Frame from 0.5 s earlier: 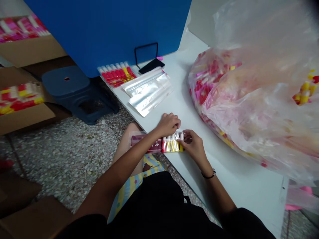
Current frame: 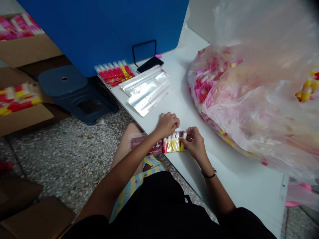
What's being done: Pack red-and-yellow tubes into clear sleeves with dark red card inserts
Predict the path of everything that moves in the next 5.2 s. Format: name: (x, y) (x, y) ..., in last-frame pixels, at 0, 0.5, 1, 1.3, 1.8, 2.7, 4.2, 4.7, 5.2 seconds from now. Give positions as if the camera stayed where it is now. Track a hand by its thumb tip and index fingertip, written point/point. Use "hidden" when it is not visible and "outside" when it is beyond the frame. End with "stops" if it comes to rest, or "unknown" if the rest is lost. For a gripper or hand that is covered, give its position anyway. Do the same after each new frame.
clear sleeve with dark red card and tubes: (160, 143) (162, 149) (162, 156) (169, 162) (170, 163) (166, 162) (166, 167) (142, 199) (146, 180)
yellow tube with white cap: (183, 140) (187, 134) (185, 134) (184, 134) (182, 136) (180, 135) (178, 143) hidden hidden
left hand: (174, 125)/(177, 128) (180, 124)/(184, 128) (180, 128)/(179, 131) (178, 129)/(177, 131) (176, 131)/(176, 133) (174, 130)/(174, 132) (171, 137)/(171, 139) (148, 166)/(150, 168) (155, 147)/(158, 142)
right hand: (180, 138)/(186, 132) (184, 133)/(190, 129) (182, 133)/(184, 130) (183, 134)/(182, 130) (181, 135)/(180, 131) (177, 137)/(178, 133) (177, 141)/(176, 140) (156, 170)/(150, 173) (169, 145)/(168, 147)

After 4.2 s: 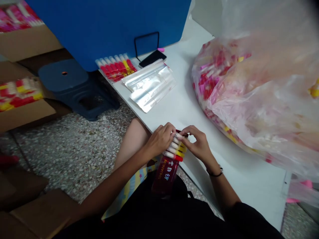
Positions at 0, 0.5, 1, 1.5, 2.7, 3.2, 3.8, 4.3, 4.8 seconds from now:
clear sleeve with dark red card and tubes: (169, 163) (146, 193) (150, 175) (183, 125) (181, 119) (178, 117) (172, 118) stops
left hand: (174, 133)/(174, 135) (151, 162)/(154, 163) (159, 143)/(161, 138) (190, 152)/(188, 137) (174, 137)/(182, 125) (185, 150)/(186, 139) (187, 151)/(185, 140) (187, 152)/(184, 141) (178, 135)/(172, 119)
right hand: (180, 137)/(179, 136) (159, 165)/(154, 168) (173, 141)/(171, 142) (198, 139)/(200, 140) (191, 138)/(191, 139) (189, 136)/(190, 134) (183, 130)/(180, 129) (177, 109)/(175, 109) (178, 110)/(176, 112)

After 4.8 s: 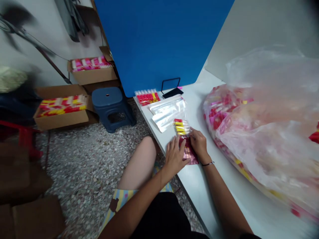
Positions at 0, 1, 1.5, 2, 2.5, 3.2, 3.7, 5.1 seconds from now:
clear sleeve with dark red card and tubes: (184, 138) (188, 164) (186, 156) (187, 156) (188, 153) (189, 150) (188, 149) (190, 143)
left hand: (190, 158)/(186, 141) (191, 205)/(192, 193) (187, 184)/(192, 177) (189, 178)/(190, 171) (187, 170)/(187, 167) (187, 167)/(185, 167) (186, 168)/(182, 169) (178, 153)/(180, 149)
right hand: (192, 134)/(189, 136) (197, 162)/(196, 167) (196, 164)/(191, 163) (196, 166)/(194, 170) (195, 166)/(193, 167) (197, 166)/(193, 167) (196, 167)/(193, 170) (193, 159)/(192, 156)

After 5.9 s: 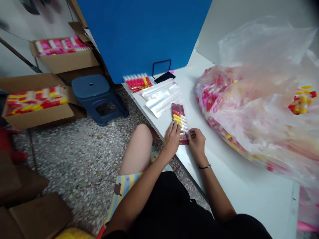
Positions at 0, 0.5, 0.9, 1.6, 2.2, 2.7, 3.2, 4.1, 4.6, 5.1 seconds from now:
clear sleeve with dark red card and tubes: (180, 123) (179, 122) (172, 142) (146, 166) (139, 182) (142, 181) (142, 182) (141, 180) (136, 170) (135, 171)
left hand: (177, 134)/(181, 124) (176, 134)/(182, 123) (172, 163)/(172, 143) (139, 152)/(142, 149) (151, 163)/(156, 157) (110, 195)/(111, 186) (122, 196)/(124, 195) (124, 174)/(124, 171) (130, 157)/(131, 149) (128, 159)/(127, 147)
right hand: (189, 134)/(189, 133) (187, 131)/(188, 129) (180, 154)/(182, 140) (150, 181)/(155, 159) (153, 164)/(154, 162) (162, 172)/(160, 166) (157, 175)/(159, 169) (148, 185)/(144, 182) (142, 174)/(141, 171) (141, 182)/(139, 180)

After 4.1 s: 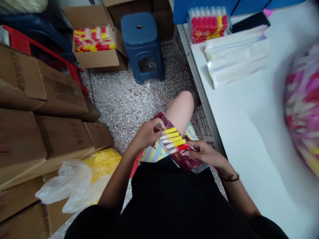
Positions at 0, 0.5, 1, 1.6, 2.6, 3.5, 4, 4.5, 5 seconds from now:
clear sleeve with dark red card and tubes: (178, 144) (175, 133) (174, 134) (176, 142) (169, 150) (154, 166) (176, 153) (215, 154) (210, 158)
left hand: (163, 132)/(164, 129) (172, 119)/(174, 111) (168, 121)/(170, 107) (177, 122)/(185, 114) (170, 122)/(177, 124) (178, 140)/(177, 141) (203, 140)/(202, 145) (255, 148)/(254, 152) (231, 136)/(229, 142)
right hand: (186, 153)/(180, 147) (180, 139)/(177, 136) (179, 146)/(174, 143) (195, 124)/(190, 121) (177, 134)/(172, 135) (182, 157)/(170, 150) (203, 154)/(196, 148) (254, 167)/(247, 155) (245, 170)/(235, 154)

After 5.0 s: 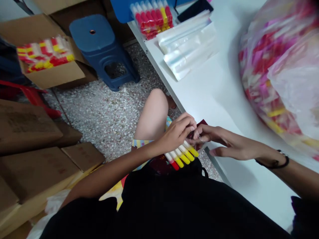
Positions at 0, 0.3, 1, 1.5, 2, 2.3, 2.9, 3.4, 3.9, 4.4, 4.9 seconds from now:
clear sleeve with dark red card and tubes: (179, 153) (179, 150) (211, 116) (210, 115) (203, 115) (194, 115) (194, 115) (210, 122) (208, 120) (197, 130) (183, 127)
left hand: (194, 126)/(194, 132) (197, 119)/(198, 122) (209, 127)/(218, 104) (208, 126)/(219, 105) (210, 128)/(220, 111) (222, 130)/(221, 113) (227, 134)/(234, 109) (215, 133)/(220, 108) (213, 130)/(203, 106) (192, 125)/(189, 117) (175, 122)/(176, 121)
right hand: (209, 154)/(199, 142) (201, 136)/(197, 130) (241, 124)/(237, 117) (230, 122)/(231, 113) (226, 124)/(225, 111) (228, 122)/(226, 111) (227, 122)/(224, 109) (231, 124)/(230, 110) (240, 126)/(247, 104) (200, 123)/(196, 126) (187, 125)/(178, 123)

